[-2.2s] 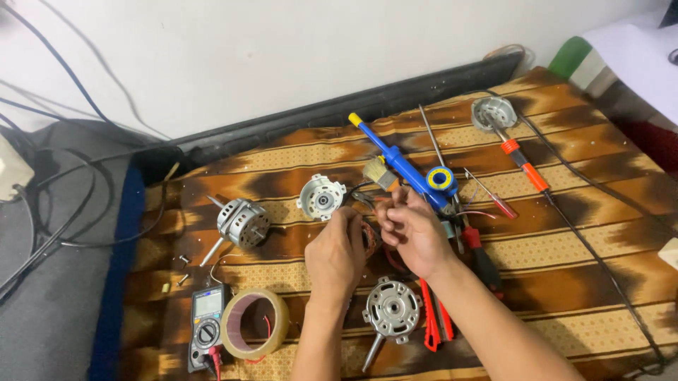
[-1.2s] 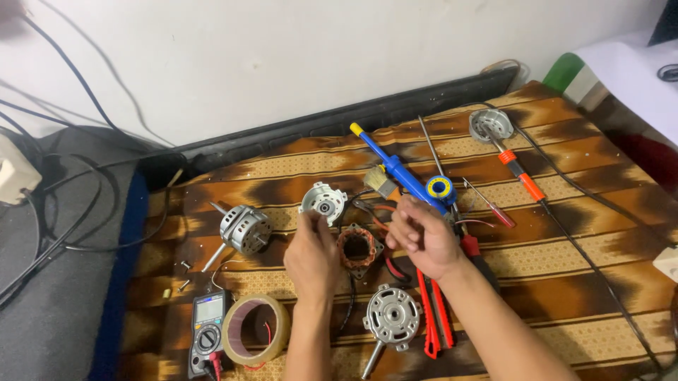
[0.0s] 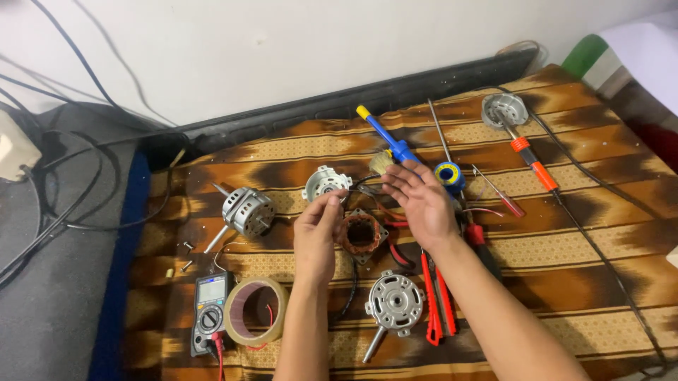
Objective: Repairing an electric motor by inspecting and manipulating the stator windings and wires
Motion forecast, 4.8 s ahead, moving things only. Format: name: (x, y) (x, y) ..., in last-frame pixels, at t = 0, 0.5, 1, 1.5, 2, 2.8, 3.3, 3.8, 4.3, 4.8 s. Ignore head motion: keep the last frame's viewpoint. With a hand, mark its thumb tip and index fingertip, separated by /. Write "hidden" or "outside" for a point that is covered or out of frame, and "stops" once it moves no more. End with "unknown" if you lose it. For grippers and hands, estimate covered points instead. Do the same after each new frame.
short thin wire piece: (344, 195) (341, 200) (341, 197) (341, 197) (340, 197) (340, 197) (340, 196) (349, 199) (385, 181) (385, 182)
left hand: (335, 199)/(344, 194) (333, 200)/(340, 198) (334, 203)/(341, 196) (334, 201)/(339, 196) (334, 202)/(339, 197) (333, 202)/(339, 197) (333, 202)/(338, 197) (343, 204)/(348, 199) (314, 217)/(305, 188) (318, 230)/(312, 216)
right hand: (408, 189)/(405, 164) (404, 206)/(409, 174) (401, 204)/(413, 205) (400, 197)/(418, 205) (400, 189)/(419, 205) (406, 193)/(425, 201) (407, 192)/(426, 200) (393, 183)/(379, 175) (390, 185)/(381, 187) (389, 186)/(380, 188)

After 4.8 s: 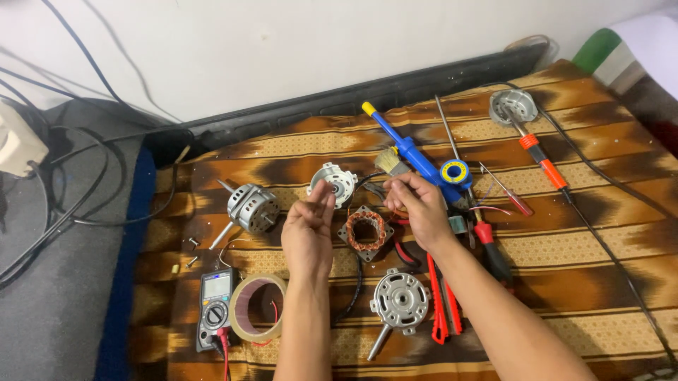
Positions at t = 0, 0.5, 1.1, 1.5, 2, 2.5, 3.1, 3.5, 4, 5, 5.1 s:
short thin wire piece: (389, 179) (389, 179) (388, 179) (387, 180) (387, 180) (389, 179) (369, 199) (367, 204) (370, 205) stops
left hand: (321, 227)/(315, 213) (319, 222)/(307, 224) (310, 212)/(303, 225) (309, 209)/(303, 223) (311, 212)/(300, 225) (352, 201)/(354, 194) (356, 202)/(355, 198) (358, 201)/(358, 198) (367, 205)/(366, 202) (372, 212)/(371, 206) (370, 211)/(370, 205)
right hand: (393, 183)/(384, 185) (392, 184)/(383, 185) (391, 184)/(382, 186) (391, 184)/(382, 186) (390, 184)/(381, 186) (395, 181)/(385, 184) (378, 195)/(374, 189) (376, 202)/(376, 201) (375, 203)/(374, 204) stops

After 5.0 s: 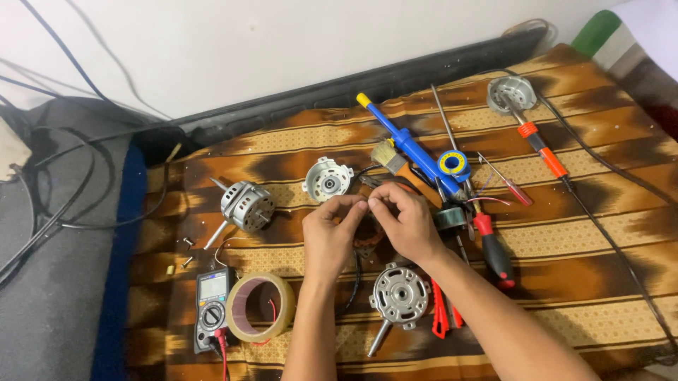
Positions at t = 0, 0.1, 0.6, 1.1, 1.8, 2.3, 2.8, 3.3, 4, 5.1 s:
left hand: (368, 206)/(366, 200) (366, 206)/(366, 200) (361, 203)/(363, 199) (363, 205)/(360, 198) (362, 206)/(363, 202) (358, 207)/(357, 204) (354, 205)/(354, 203) (358, 203)/(359, 203) (364, 206)/(366, 205) (346, 197)/(350, 196)
right hand: (372, 199)/(371, 202) (370, 199)/(370, 202) (372, 200)/(371, 203) (370, 201)/(369, 204) (369, 204)/(370, 207) (371, 198)/(369, 197) (376, 193)/(371, 181) (374, 195)/(371, 196) (369, 202)/(370, 205) (371, 203)/(371, 203)

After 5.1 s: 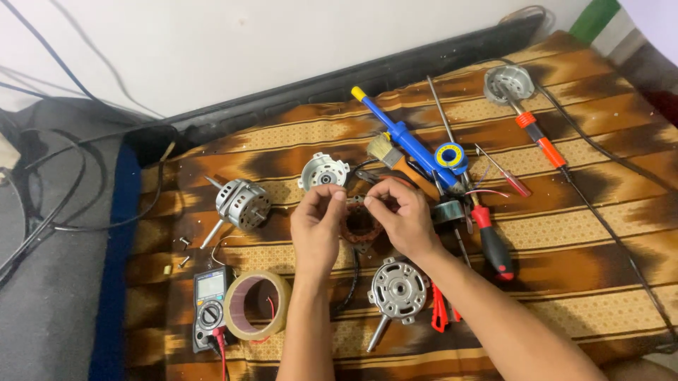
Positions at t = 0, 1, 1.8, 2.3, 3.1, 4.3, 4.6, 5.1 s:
short thin wire piece: (356, 198) (359, 201) (365, 196) (368, 193) (352, 199) (370, 199) (365, 197) (362, 197)
left hand: (341, 194)/(345, 193) (352, 201)/(353, 201) (362, 199)/(359, 195) (368, 199)/(363, 195) (338, 194)/(344, 195) (370, 204)/(369, 199) (363, 200)/(362, 198) (352, 197)/(360, 201)
right hand: (366, 199)/(366, 199) (364, 200)/(363, 199) (371, 196)/(368, 200) (374, 188)/(368, 194) (358, 198)/(353, 195) (373, 195)/(375, 199) (370, 191)/(368, 195) (367, 193)/(364, 191)

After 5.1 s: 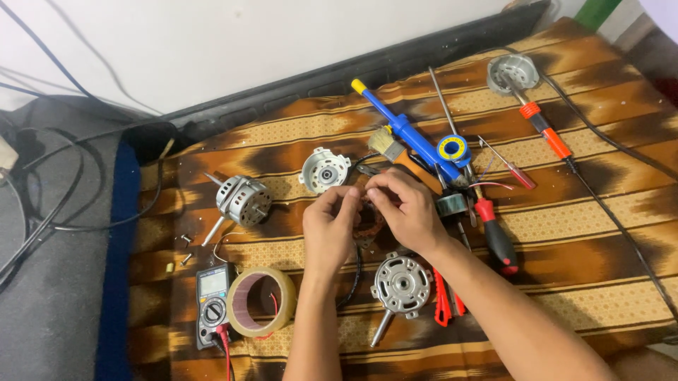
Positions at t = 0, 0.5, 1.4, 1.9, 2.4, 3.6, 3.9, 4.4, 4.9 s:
left hand: (354, 192)/(362, 195) (361, 194)/(361, 195) (356, 194)/(357, 195) (370, 196)/(366, 195) (370, 198)/(366, 196) (361, 193)/(359, 191) stops
right hand: (369, 187)/(365, 185) (371, 189)/(370, 178) (391, 173)/(384, 181) (373, 186)/(372, 187) (376, 190)/(373, 188) (375, 186)/(369, 176) (370, 191)/(365, 185) (367, 186)/(363, 187) (367, 184)/(360, 185)

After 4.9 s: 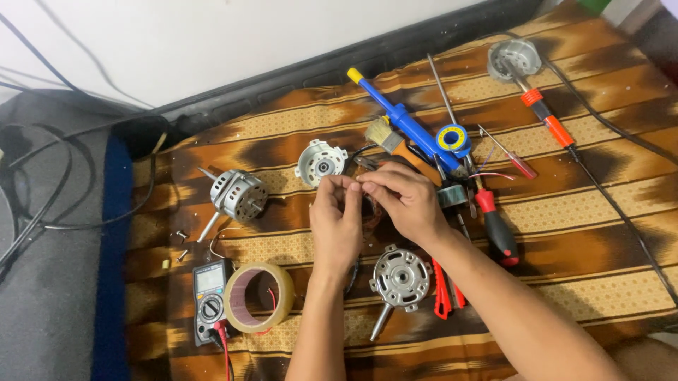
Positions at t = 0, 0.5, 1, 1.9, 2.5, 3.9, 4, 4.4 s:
short thin wire piece: (359, 183) (360, 184) (358, 185) (338, 180) (344, 182) (357, 182) stops
left hand: (352, 186)/(355, 185) (358, 190)/(359, 190) (357, 191)/(354, 188) (334, 185)/(335, 185) (339, 186)/(340, 186) (344, 183)/(352, 185) stops
right hand: (364, 178)/(356, 179) (364, 179)/(357, 178) (364, 182)/(358, 181) (374, 179)/(372, 179) (356, 201)/(368, 196) (371, 177)/(366, 165) (368, 179)/(365, 171) (368, 177)/(364, 175)

